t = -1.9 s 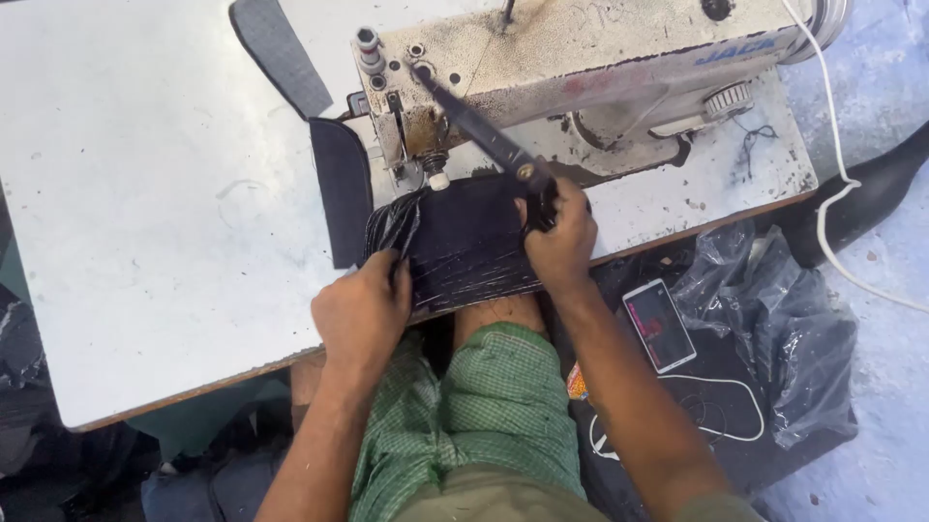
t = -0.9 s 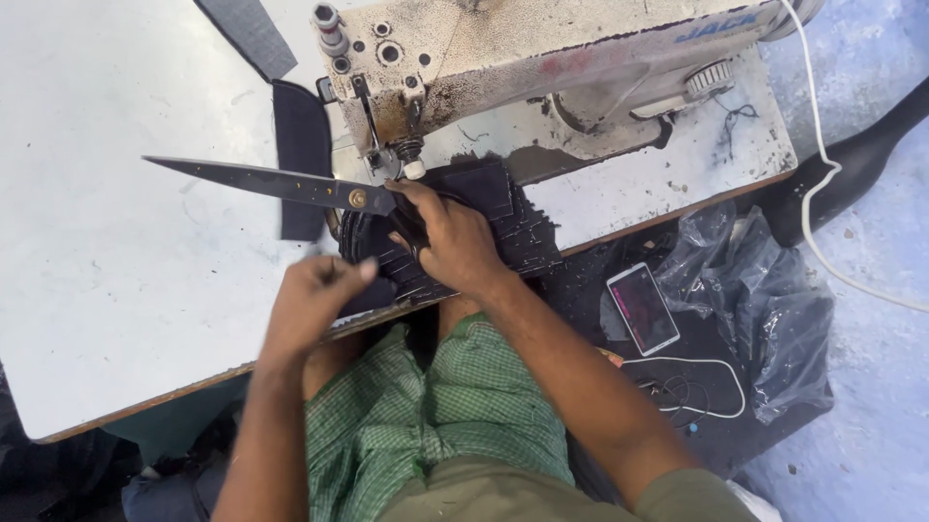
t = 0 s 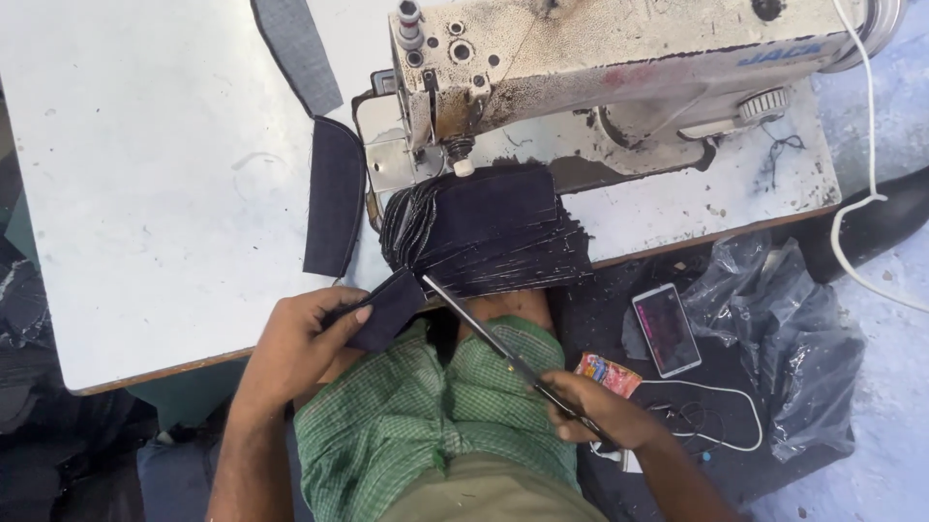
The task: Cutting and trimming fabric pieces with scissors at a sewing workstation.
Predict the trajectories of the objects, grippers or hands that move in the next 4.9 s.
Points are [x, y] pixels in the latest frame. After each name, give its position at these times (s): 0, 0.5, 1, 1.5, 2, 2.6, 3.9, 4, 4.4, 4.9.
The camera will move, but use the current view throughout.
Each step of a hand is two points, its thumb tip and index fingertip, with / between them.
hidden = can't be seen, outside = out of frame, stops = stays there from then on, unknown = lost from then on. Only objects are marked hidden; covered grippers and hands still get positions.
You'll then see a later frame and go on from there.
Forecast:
large black tailor's scissors: [508, 358] [493, 337] [471, 331] [623, 220] [530, 151] [396, 191] [485, 345] [476, 344] [433, 333] [537, 288]
curved dark denim piece 2: [385, 307] [385, 311] [391, 363] [490, 330] [484, 217] stops
curved dark denim piece 3: [335, 196] [335, 196] [335, 196] [345, 275] [375, 221] [380, 287] [373, 297] [353, 298] [406, 349] [419, 337]
curved dark denim piece 4: [298, 51] [298, 51] [298, 51] [315, 135] [342, 132] [342, 132] [342, 132] [307, 155] [351, 229] [302, 282]
curved dark denim piece 5: hidden hidden hidden outside outside outside outside [308, 14] [328, 65] [314, 132]
left hand: [366, 315]/[367, 303] [368, 317]/[370, 310] [372, 378]/[376, 366] [404, 380]/[391, 369] [425, 235]/[409, 254] [387, 299]/[369, 304] [371, 311]/[368, 301] [365, 338]/[365, 326] [413, 428]/[420, 372] [341, 345]/[333, 324]
right hand: [551, 398]/[529, 388] [533, 413]/[519, 366] [507, 404]/[509, 349] [556, 313]/[584, 269] [540, 193]/[580, 167] [449, 231]/[463, 185] [515, 419]/[506, 373] [505, 417]/[505, 370] [441, 414]/[446, 362] [517, 386]/[537, 330]

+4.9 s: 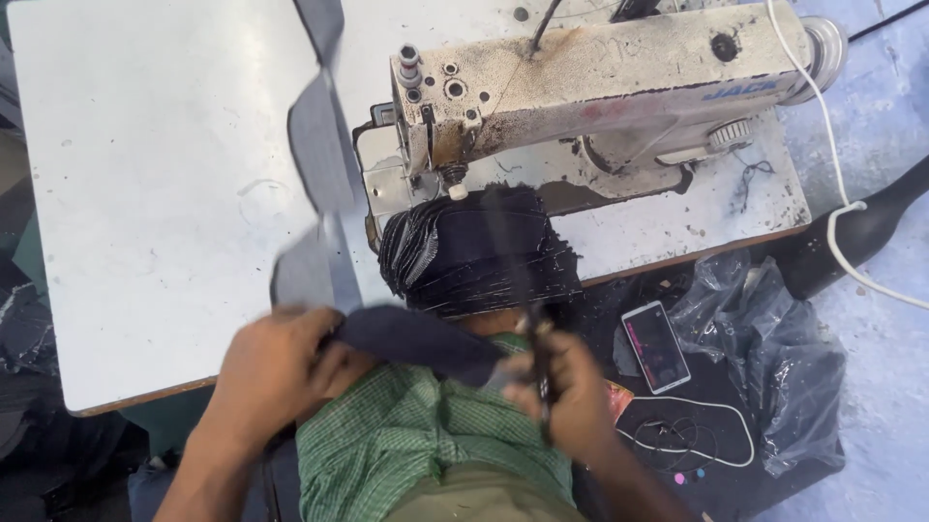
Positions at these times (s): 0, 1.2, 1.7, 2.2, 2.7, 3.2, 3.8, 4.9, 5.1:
large black tailor's scissors: [525, 297] [502, 274] [459, 287] [517, 259] [563, 236] [561, 162] [572, 186] [412, 210] [408, 208]
curved dark denim piece 3: [414, 342] [403, 359] [408, 374] [423, 351] [450, 328] [486, 233] [486, 229] [499, 223] [499, 223]
curved dark denim piece 4: [312, 273] [337, 292] [366, 289] [340, 291] [345, 293] [356, 254] [356, 254] [361, 236] [354, 241]
curved dark denim piece 5: [322, 145] [333, 179] stops
curved dark denim piece 6: [319, 23] hidden hidden hidden [344, 40] stops
left hand: [338, 351]/[330, 332] [344, 374]/[358, 344] [342, 383]/[362, 363] [340, 381]/[361, 348] [374, 362]/[375, 360] [421, 264]/[410, 249] [434, 240]/[418, 218] [430, 240]/[431, 228] [424, 249]/[422, 226]
right hand: [508, 391]/[526, 337] [491, 367]/[500, 319] [471, 377]/[474, 313] [503, 346]/[518, 300] [531, 317]/[560, 273] [548, 215]/[589, 193] [529, 230]/[576, 199] [457, 247]/[471, 199] [454, 249]/[470, 202]

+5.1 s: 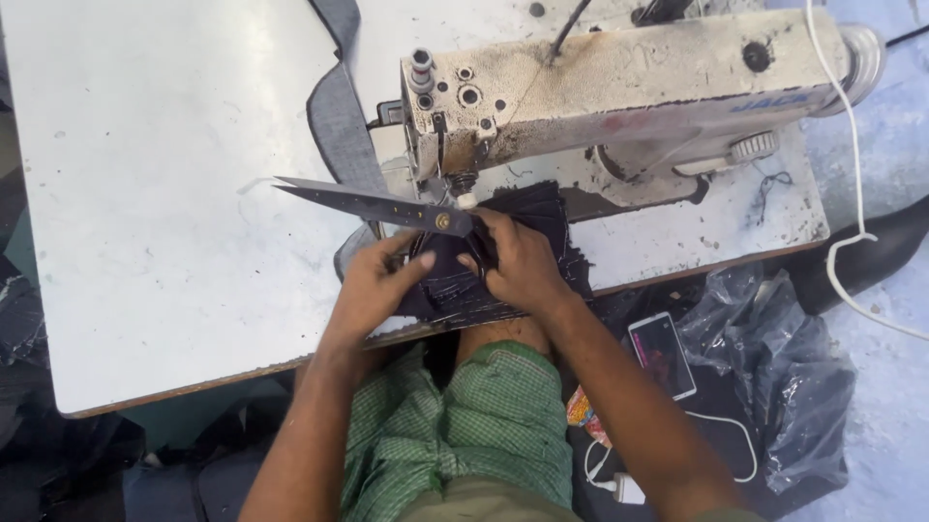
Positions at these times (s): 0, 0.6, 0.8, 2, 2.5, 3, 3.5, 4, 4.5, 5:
large black tailor's scissors: [414, 216] [491, 303] [520, 376] [521, 299] [653, 244] [564, 201] [415, 219] [413, 225] [402, 220] [408, 219]
curved dark denim piece 4: [357, 254] [387, 326] [393, 327] [463, 387] [531, 322] [502, 242] [533, 223] stops
curved dark denim piece 5: [344, 133] [344, 133] [344, 133] [382, 343] [389, 314] [395, 235] [392, 248] [413, 346] [436, 314] [420, 322]
curved dark denim piece 6: [337, 23] [337, 23] [337, 23] [347, 253] [379, 198] [372, 134] [372, 134] [438, 254] [432, 214] [432, 214]
curved dark denim piece 7: hidden hidden hidden [319, 81] [361, 45] [354, 7] [354, 7] [406, 112] [378, 85] [378, 85]
left hand: [429, 260]/[428, 234] [375, 321]/[381, 316] [376, 321]/[383, 316] [415, 403]/[420, 387] [453, 381]/[440, 381] [447, 251]/[427, 276] [447, 295]/[430, 302] [403, 367]/[388, 366] [410, 332]/[404, 319] [406, 327]/[396, 320]
right hand: [460, 258]/[478, 212] [518, 392]/[524, 320] [554, 465]/[537, 408] [496, 390]/[506, 337] [597, 306]/[640, 277] [562, 243]/[608, 227] [461, 255]/[472, 211] [469, 270]/[488, 222] [463, 262]/[475, 210] [466, 267]/[477, 212]

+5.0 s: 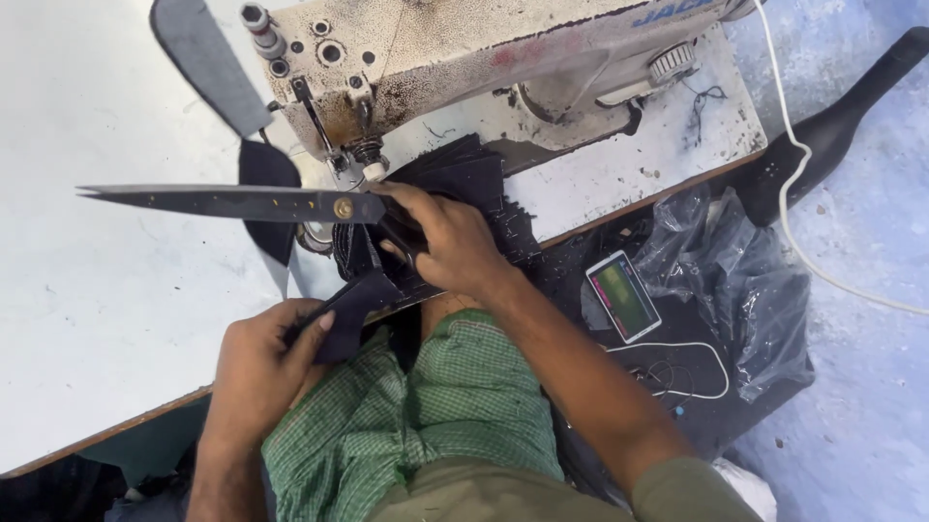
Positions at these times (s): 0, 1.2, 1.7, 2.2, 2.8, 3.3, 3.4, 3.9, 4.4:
large black tailor's scissors: [305, 206] [456, 331] [426, 203] [375, 176] [407, 313] [466, 279] [474, 264] [631, 202] [494, 146]
curved dark denim piece 5: [348, 312] [326, 322] [397, 283] [381, 250] [393, 396] [409, 402] [408, 387] [427, 338] [404, 222]
curved dark denim piece 6: [270, 196] [270, 196] [270, 196] [270, 196] [290, 258] [286, 271] [281, 245] [260, 330] [302, 251]
curved dark denim piece 7: [211, 61] [211, 61] [211, 61] [211, 61] [214, 74] [182, 94] [184, 88] [228, 184] [258, 228]
curved dark denim piece 8: hidden hidden hidden hidden hidden hidden hidden [89, 31] [142, 52]
left hand: [330, 321]/[323, 314] [311, 335]/[312, 326] [395, 256]/[356, 209] [354, 246]/[348, 230] [379, 382]/[341, 373] [418, 428]/[412, 386] [407, 422]/[411, 362] [381, 416]/[357, 418] [354, 243]/[351, 274]
right hand: [384, 246]/[381, 185] [503, 401]/[488, 361] [458, 257]/[485, 210] [419, 217]/[440, 168] [424, 413]/[423, 332] [441, 394]/[451, 312] [441, 383]/[455, 301] [522, 287]/[567, 252] [485, 194]/[524, 172]

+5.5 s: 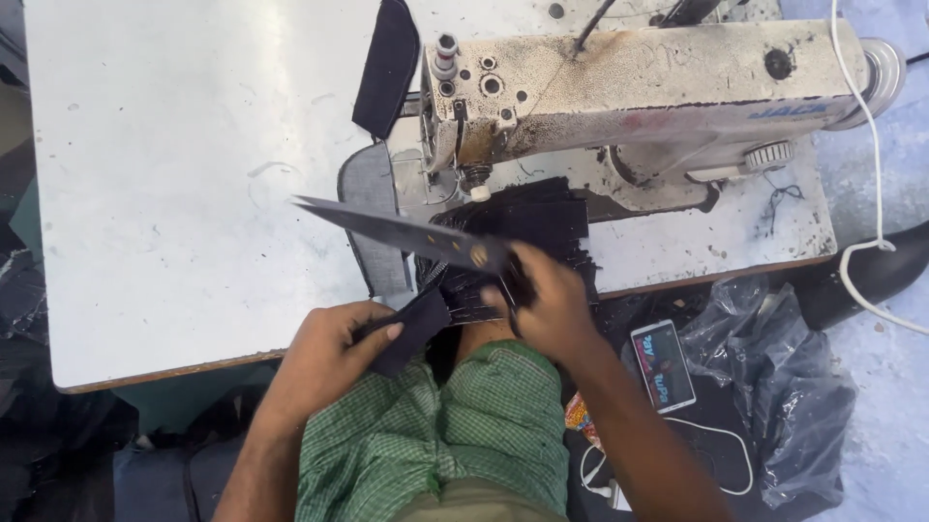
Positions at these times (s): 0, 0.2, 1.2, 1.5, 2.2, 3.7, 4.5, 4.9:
large black tailor's scissors: [450, 246] [508, 333] [511, 333] [598, 283] [602, 184] [519, 379] [487, 347] [470, 299]
curved dark denim piece 6: [411, 328] [412, 334] [446, 389] [464, 367] [511, 237] [517, 231] stops
curved dark denim piece 7: [374, 210] [374, 210] [377, 209] [376, 233] [398, 251] [399, 316] [383, 336] [422, 337]
curved dark denim piece 8: [386, 67] [386, 67] [388, 62] [396, 75] [384, 148] [384, 148] [362, 200] [381, 208]
curved dark denim piece 9: hidden hidden hidden hidden [379, 40] [379, 40] [370, 57] [377, 61]
left hand: [396, 333]/[396, 326] [397, 338]/[398, 331] [414, 395]/[425, 387] [403, 365]/[400, 356] [447, 262]/[428, 292] [398, 333]/[391, 324] [394, 365]/[388, 351] [404, 371]/[414, 329]
right hand: [480, 298]/[501, 242] [524, 419]/[521, 356] [499, 423]/[508, 361] [529, 383]/[552, 334] [579, 231]/[622, 217] [557, 467]/[540, 399] [501, 421]/[508, 360] [445, 396]/[465, 339]

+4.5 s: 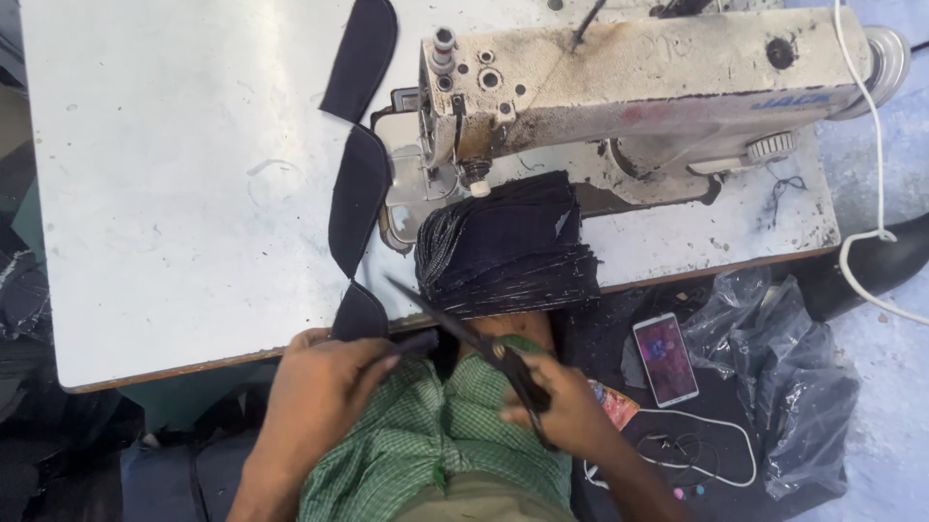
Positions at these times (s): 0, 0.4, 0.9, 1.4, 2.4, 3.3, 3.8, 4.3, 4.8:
large black tailor's scissors: [486, 345] [468, 297] [594, 330] [614, 303] [600, 149] [457, 202] [477, 227] [519, 388] [503, 367]
curved dark denim piece 7: [380, 334] [419, 334] [481, 394] [467, 379] [542, 225] [499, 234] stops
curved dark denim piece 8: [359, 200] [378, 208] [416, 217] [354, 310] [412, 238] [403, 220] [412, 310] [411, 320] [399, 321]
curved dark denim piece 9: [360, 58] [369, 62] [400, 76] [386, 140] stops
curved dark denim piece 10: hidden hidden hidden [395, 43] [372, 30] stops
left hand: [393, 363]/[387, 350] [403, 369]/[413, 328] [406, 367]/[419, 290] [344, 435]/[346, 416] [454, 260]/[438, 251] [428, 240]/[417, 241] [396, 313]/[394, 303] [397, 315]/[398, 304] [384, 325]/[381, 319]
right hand: [502, 418]/[508, 358] [444, 393]/[464, 336] [521, 444]/[538, 386] [549, 384]/[571, 339] [570, 209]/[612, 187] [491, 235]/[517, 203] [515, 262]/[533, 221] [557, 468]/[536, 409] [525, 442]/[520, 396]

